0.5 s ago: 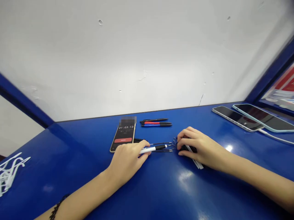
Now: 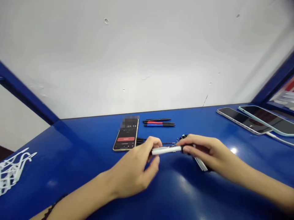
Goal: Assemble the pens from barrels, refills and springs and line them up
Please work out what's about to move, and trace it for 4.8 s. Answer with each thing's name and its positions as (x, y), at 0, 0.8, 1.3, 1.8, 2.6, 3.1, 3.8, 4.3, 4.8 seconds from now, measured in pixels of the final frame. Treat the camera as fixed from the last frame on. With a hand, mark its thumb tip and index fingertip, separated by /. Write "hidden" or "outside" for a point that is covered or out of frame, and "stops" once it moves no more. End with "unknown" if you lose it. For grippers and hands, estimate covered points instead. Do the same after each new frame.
white pen barrel with black grip: (172, 150) (174, 140) (182, 127) (177, 131) (169, 135) (152, 139) (136, 155) (133, 145) (160, 155)
black pen push button: hidden (152, 143) (143, 136) (146, 141) hidden hidden hidden hidden hidden
left hand: (157, 157)/(162, 152) (146, 142)/(143, 152) (139, 135)/(143, 136) (140, 131)/(143, 126) (163, 131)/(167, 134) (153, 140)/(152, 142) (135, 156)/(136, 160) (137, 150)/(136, 148) (172, 168)/(167, 149)
right hand: (183, 149)/(176, 150) (194, 142)/(185, 139) (185, 134)/(182, 135) (182, 140)/(179, 139) (180, 147)/(173, 145) (177, 149)/(171, 147) (153, 132)/(150, 133) (148, 136)/(146, 139) (168, 134)/(164, 140)

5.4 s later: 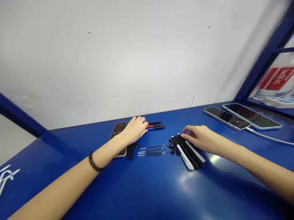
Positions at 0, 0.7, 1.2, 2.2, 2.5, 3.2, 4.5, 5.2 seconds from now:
white pen barrel with black grip: (194, 151) (177, 144) (177, 144) (177, 144) (177, 144) (177, 144) (177, 144) hidden
blue pen barrel with black grip: (152, 128) (150, 160) (149, 165) (149, 170) (148, 168) (149, 172) (141, 160) (141, 158)
thin pen refill: hidden hidden hidden hidden hidden hidden (154, 162) (146, 159)
black pen tip cone: hidden (167, 157) (170, 159) (165, 164) (165, 163) (166, 165) hidden hidden
left hand: (148, 129)/(146, 129) (139, 168)/(144, 163) (141, 161)/(139, 178) (141, 174)/(145, 171) (142, 163)/(143, 178) (147, 171)/(156, 160) (145, 162)/(145, 167) (141, 160)/(143, 158)
right hand: (182, 135)/(183, 138) (164, 154)/(175, 171) (166, 160)/(166, 169) (161, 163)/(164, 167) (164, 167)/(166, 169) (166, 168)/(163, 171) (168, 162)/(161, 161) (176, 150)/(163, 141)

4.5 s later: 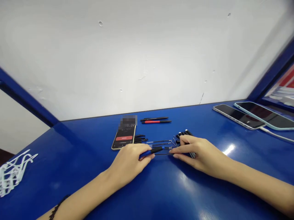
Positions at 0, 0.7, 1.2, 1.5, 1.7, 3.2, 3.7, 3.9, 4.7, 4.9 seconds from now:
blue pen barrel with black grip: (149, 152) (148, 150) (149, 149) (148, 149) (148, 149) (149, 126) (152, 129) (153, 130) (168, 151) (168, 147)
thin pen refill: (163, 154) (156, 151) stops
black pen tip cone: hidden hidden hidden hidden hidden (202, 183) (175, 159) hidden hidden hidden
left hand: (153, 154)/(153, 159) (149, 152)/(150, 151) (148, 151)/(151, 150) (148, 151)/(150, 150) (148, 151)/(150, 150) (135, 136)/(134, 138) (135, 138)/(134, 139) (137, 139)/(135, 140) (141, 155)/(141, 160) (143, 150)/(143, 152)
right hand: (176, 155)/(169, 155) (185, 144)/(172, 135) (178, 159)/(165, 140) (176, 154)/(170, 150) (175, 151)/(172, 153) (204, 186)/(189, 164) (179, 157)/(178, 159) (178, 148)/(173, 141) (180, 152)/(172, 149) (178, 149)/(171, 153)

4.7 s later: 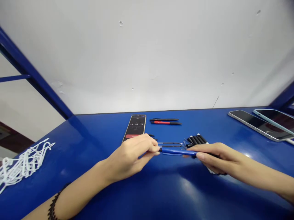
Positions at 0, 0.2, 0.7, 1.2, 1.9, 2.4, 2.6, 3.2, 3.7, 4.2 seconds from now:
blue pen barrel with black grip: (183, 152) (184, 149) (191, 153) (197, 130) (176, 136) (171, 128) (170, 125) (147, 143) (136, 138) (141, 146)
black pen push button: (160, 150) (160, 146) (168, 146) (150, 128) hidden hidden hidden hidden hidden hidden
small black pen plunger: hidden hidden hidden hidden hidden (177, 142) (179, 143) (151, 148) hidden hidden
left hand: (156, 153)/(156, 159) (158, 148)/(158, 151) (166, 149)/(171, 149) (148, 127)/(147, 128) (182, 140)/(180, 129) (167, 124)/(168, 130) (169, 122)/(168, 127) (146, 145)/(146, 150) (141, 145)/(141, 149) (143, 153)/(143, 152)
right hand: (197, 156)/(185, 152) (195, 152)/(185, 155) (195, 157)/(186, 160) (205, 131)/(202, 141) (179, 134)/(181, 138) (174, 133)/(171, 133) (174, 139)/(170, 137) (149, 148)/(140, 142) (150, 139)/(142, 128) (151, 135)/(141, 124)

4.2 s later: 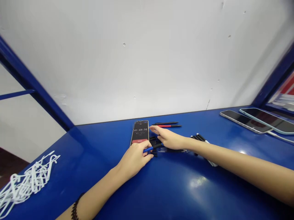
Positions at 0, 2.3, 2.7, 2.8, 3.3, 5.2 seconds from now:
blue pen barrel with black grip: (151, 148) (232, 139) stops
plastic bottle of orange tea: hidden hidden (210, 104) (196, 110) (219, 142) hidden
white bottle cap: hidden hidden (239, 46) (214, 59) (233, 91) hidden

